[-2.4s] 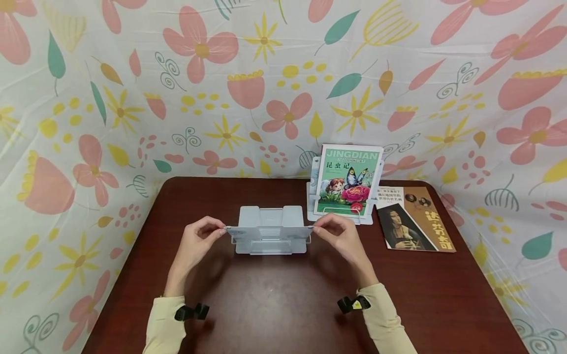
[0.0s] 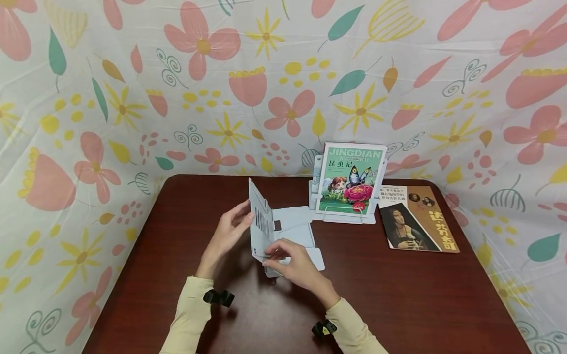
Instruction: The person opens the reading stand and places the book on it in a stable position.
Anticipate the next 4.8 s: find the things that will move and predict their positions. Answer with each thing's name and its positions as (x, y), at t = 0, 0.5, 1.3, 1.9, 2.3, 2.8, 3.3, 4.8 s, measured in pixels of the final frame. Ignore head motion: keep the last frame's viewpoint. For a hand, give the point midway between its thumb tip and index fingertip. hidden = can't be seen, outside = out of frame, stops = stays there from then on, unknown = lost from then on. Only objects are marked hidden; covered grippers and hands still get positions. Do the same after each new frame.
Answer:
pale blue folding reading stand: (270, 230) (268, 229) (272, 229) (288, 231) (292, 230) (291, 228) (288, 227) (263, 216)
left hand: (260, 207) (257, 203) (268, 203) (302, 203) (311, 205) (300, 189) (295, 184) (237, 195)
right hand: (273, 260) (276, 249) (311, 243) (312, 243) (313, 243) (304, 254) (298, 252) (307, 217)

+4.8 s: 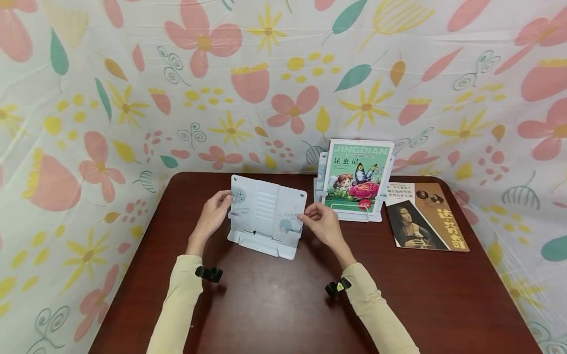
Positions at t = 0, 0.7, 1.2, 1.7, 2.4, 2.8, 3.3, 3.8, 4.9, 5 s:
brown and white book with a portrait cover: (425, 215) (425, 215) (423, 214) (422, 231) (408, 218) (355, 185) (297, 165) (274, 173) (269, 205) (269, 205)
left hand: (240, 193) (246, 199) (387, 246) (396, 235) (363, 213) (314, 185) (264, 178) (248, 188) (243, 223) (244, 227)
right hand: (311, 216) (337, 208) (463, 233) (458, 265) (407, 256) (366, 219) (331, 194) (314, 195) (316, 225) (312, 232)

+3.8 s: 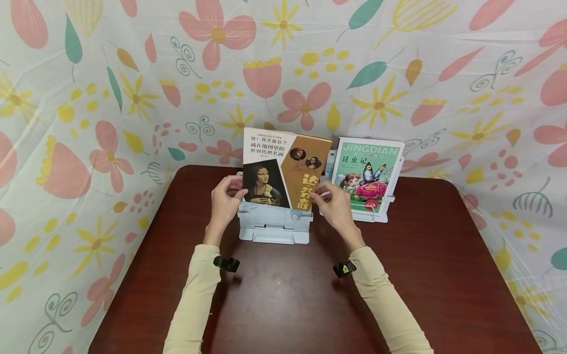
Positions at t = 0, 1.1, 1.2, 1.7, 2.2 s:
pale blue folding reading stand: (276, 212) (275, 211) (275, 211) (279, 202) (283, 187)
brown and white book with a portrait cover: (283, 169) (276, 201) (276, 202) (280, 194) (284, 178)
left hand: (256, 184) (249, 219) (250, 223) (258, 216) (265, 203)
right hand: (322, 193) (322, 223) (318, 230) (311, 225) (314, 210)

